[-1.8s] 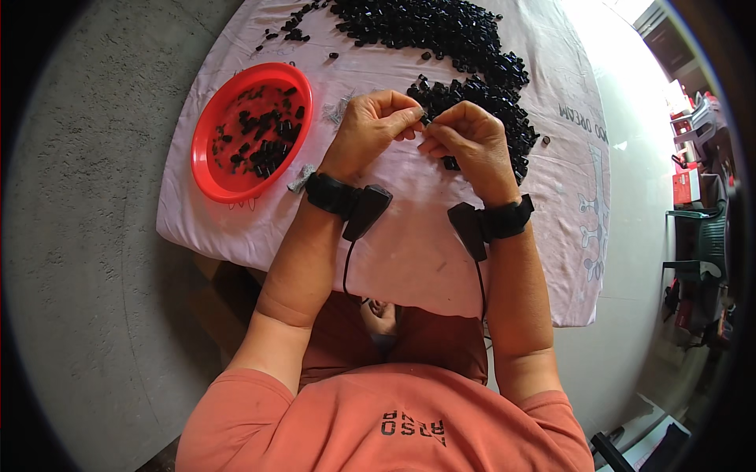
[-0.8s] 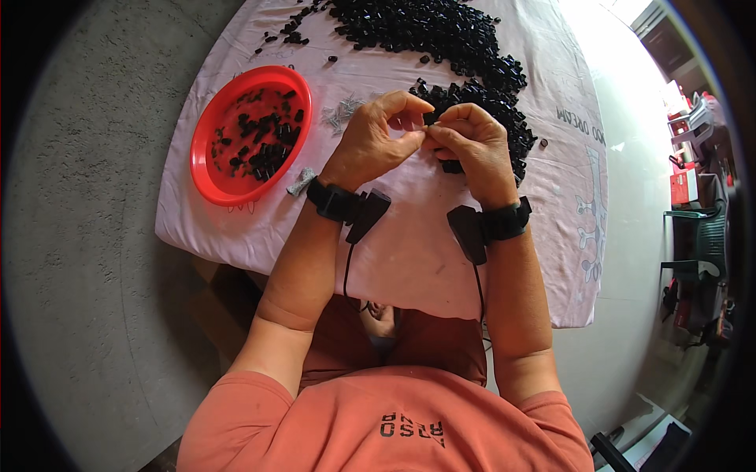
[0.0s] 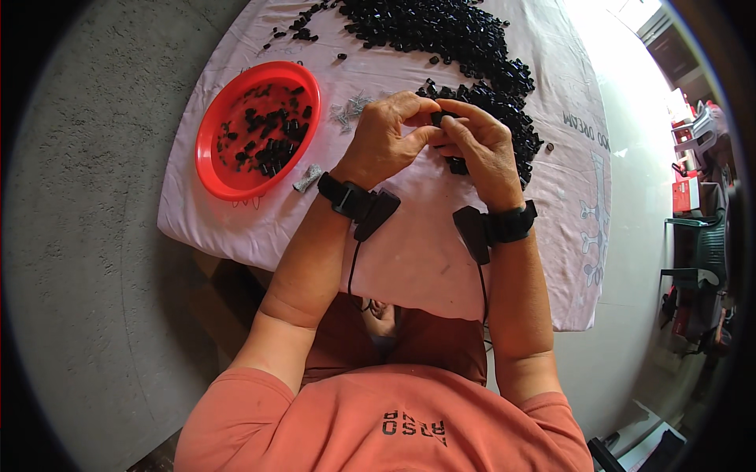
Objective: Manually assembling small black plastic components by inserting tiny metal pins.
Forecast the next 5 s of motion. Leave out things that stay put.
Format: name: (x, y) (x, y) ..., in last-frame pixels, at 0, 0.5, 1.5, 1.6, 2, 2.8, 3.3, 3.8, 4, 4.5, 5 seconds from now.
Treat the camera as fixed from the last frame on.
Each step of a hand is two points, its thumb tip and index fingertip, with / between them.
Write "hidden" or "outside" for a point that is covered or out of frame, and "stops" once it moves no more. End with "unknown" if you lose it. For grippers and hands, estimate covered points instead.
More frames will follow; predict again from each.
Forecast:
small black plastic piece with pin: (441, 119) (438, 117) (283, 85) hidden hidden hidden hidden hidden hidden hidden hidden
small black plastic cap: (438, 118) (436, 117) (283, 85) hidden hidden hidden hidden hidden hidden hidden hidden
left hand: (437, 131)/(437, 109) (436, 128)/(437, 107) (288, 87)/(278, 80) (274, 94)/(267, 85) (388, 105)/(394, 103) (434, 142)/(449, 129) (429, 143)/(443, 135) (431, 138)/(440, 132) (427, 138)/(439, 129) (425, 145)/(446, 137) (429, 149)/(438, 143)
right hand: (444, 123)/(438, 103) (435, 126)/(431, 106) (454, 121)/(443, 126) (450, 123)/(441, 129) (485, 102)/(470, 101) (486, 110)/(478, 114) (463, 136)/(461, 125) (457, 142)/(455, 129) (457, 143)/(454, 131) (466, 132)/(462, 122) (486, 113)/(479, 105)

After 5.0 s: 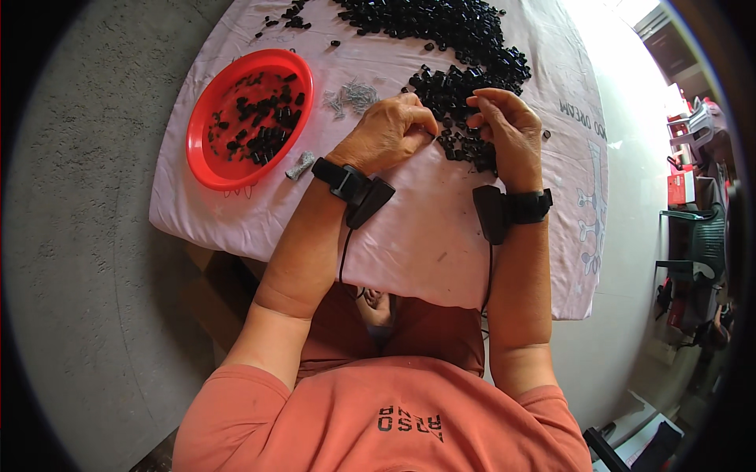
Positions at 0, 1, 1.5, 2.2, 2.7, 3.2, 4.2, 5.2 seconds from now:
small black plastic piece: (438, 133) (432, 128) (436, 126) (456, 105) (488, 93) (485, 88) (478, 93) hidden
left hand: (425, 135)/(434, 129) (423, 130)/(431, 123) (429, 129)/(431, 122) (440, 104)/(446, 98) (414, 110)/(433, 98) (385, 91)/(395, 78) (371, 96)/(383, 89) (386, 105)/(390, 91)
right hand: (483, 99)/(476, 92) (488, 97)/(480, 92) (481, 98)/(472, 96) (468, 106)/(463, 100) (496, 96)/(493, 84) (494, 94)/(489, 85) (485, 96)/(478, 89) unknown

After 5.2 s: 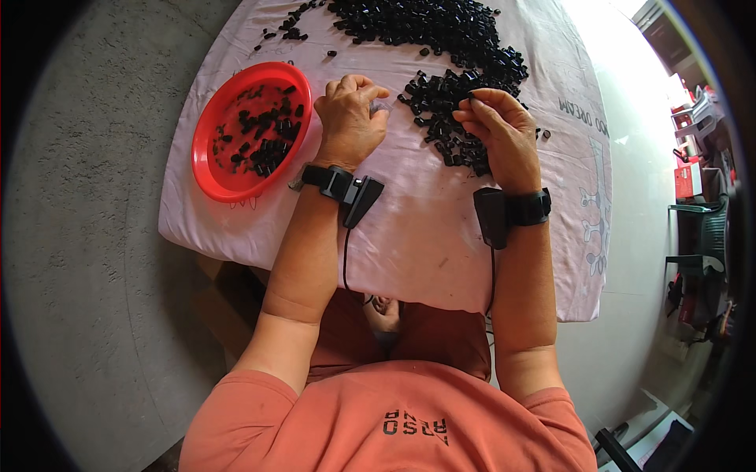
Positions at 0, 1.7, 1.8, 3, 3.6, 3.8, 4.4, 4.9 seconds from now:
small black plastic piece: hidden (434, 117) (434, 117) (428, 122) (431, 121) (449, 107) (451, 104) (435, 113)
tiny metal pin: hidden (430, 113) (430, 113) (425, 118) (430, 119) (447, 107) (449, 104) (433, 112)
small black plastic cap: hidden hidden hidden hidden hidden hidden (419, 128) (425, 99)
left hand: (384, 112)/(387, 98) (424, 112)/(430, 107) (424, 112)/(430, 105) (422, 120)/(426, 103) (421, 115)/(422, 100) (411, 113)/(416, 103) (414, 126)/(417, 119) (418, 100)/(423, 95)

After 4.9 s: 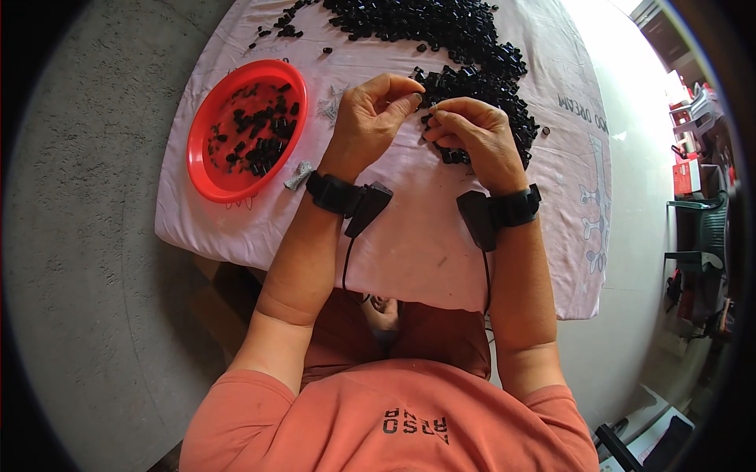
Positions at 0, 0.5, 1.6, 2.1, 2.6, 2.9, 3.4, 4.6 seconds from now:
small black plastic cap: (422, 96) (426, 103) (427, 108) (429, 110) (430, 109) (429, 109) (423, 106) (425, 101)
left hand: (415, 97)/(420, 91) (418, 104)/(423, 98) (419, 110)/(422, 104) (422, 112)/(425, 105) (426, 125)/(433, 102) (427, 125)/(431, 101) (424, 119)/(424, 98) (422, 108)/(425, 93)
right hand: (441, 111)/(431, 110) (437, 114)/(427, 112) (432, 121)/(431, 109) (431, 120)/(433, 108) (433, 115)/(436, 106) (437, 113)/(435, 105) (431, 117)/(421, 95) (434, 112)/(429, 90)

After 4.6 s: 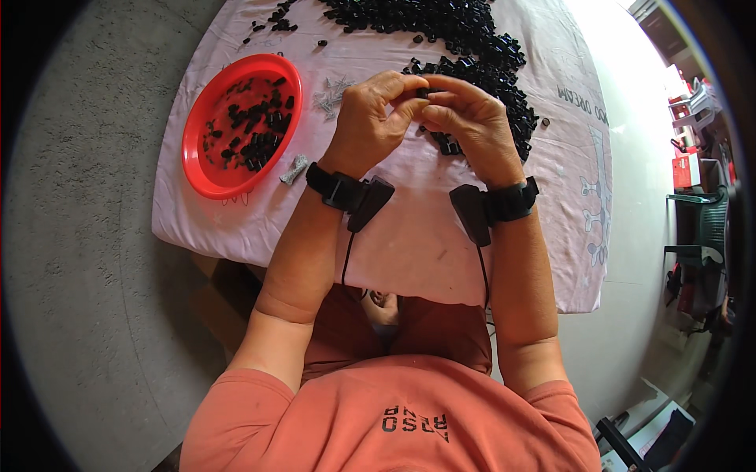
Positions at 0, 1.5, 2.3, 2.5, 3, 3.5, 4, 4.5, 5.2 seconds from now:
small black plastic piece: hidden (431, 119) (452, 90) (456, 89) (445, 96) (433, 103) (438, 99) (435, 105) (430, 104)
tiny metal pin: hidden hidden hidden hidden (382, 96) (423, 98) stops
left hand: (419, 99)/(421, 84) (391, 100)/(392, 96) (359, 96)/(360, 89) (370, 97)/(370, 89) (377, 96)/(377, 90) (415, 102)/(421, 96) (416, 101)/(422, 95) (418, 99)/(421, 92) (419, 101)/(424, 97)
right hand: (431, 102)/(426, 80) (444, 127)/(435, 114) (461, 94)/(453, 89) (463, 90)/(455, 81) (452, 95)/(441, 90) (441, 103)/(429, 97) (437, 103)/(429, 93) (431, 112)/(429, 103) (432, 109)/(423, 107)

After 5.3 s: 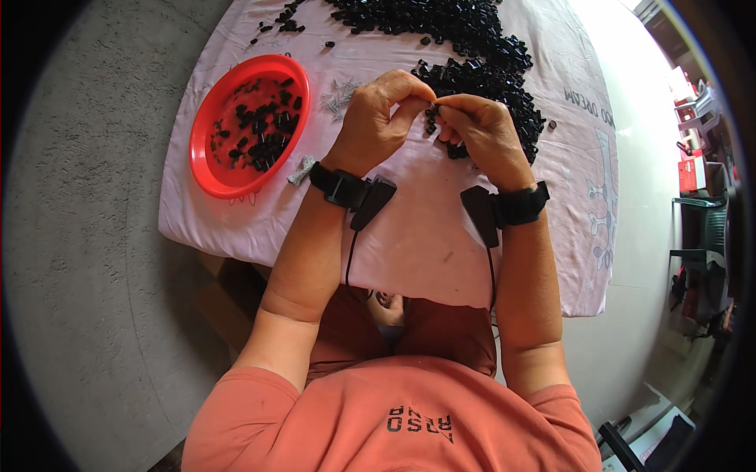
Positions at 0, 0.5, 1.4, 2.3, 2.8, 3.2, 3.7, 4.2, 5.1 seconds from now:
tiny metal pin: (433, 103) (439, 128) (423, 108) (429, 99) (430, 100) (429, 102) (429, 104) (432, 109) (451, 98)
small black plastic piece: hidden hidden (430, 125) (435, 104) (434, 105) (431, 107) (430, 108) (433, 111) (453, 96)
left hand: (424, 101)/(429, 96) (429, 126)/(435, 123) (419, 106)/(421, 104) (425, 99)/(425, 96) (423, 99)/(423, 94) (422, 101)/(424, 98) (422, 103)/(424, 100) (425, 106)/(428, 101) (422, 126)/(421, 115)
right hand: (440, 111)/(432, 109) (451, 112)/(448, 100) (438, 130)/(436, 120) (446, 103)/(433, 101) (444, 106)/(433, 103) (438, 109)/(430, 104) (436, 113)/(428, 105) (436, 110)/(428, 110) (460, 95)/(451, 93)

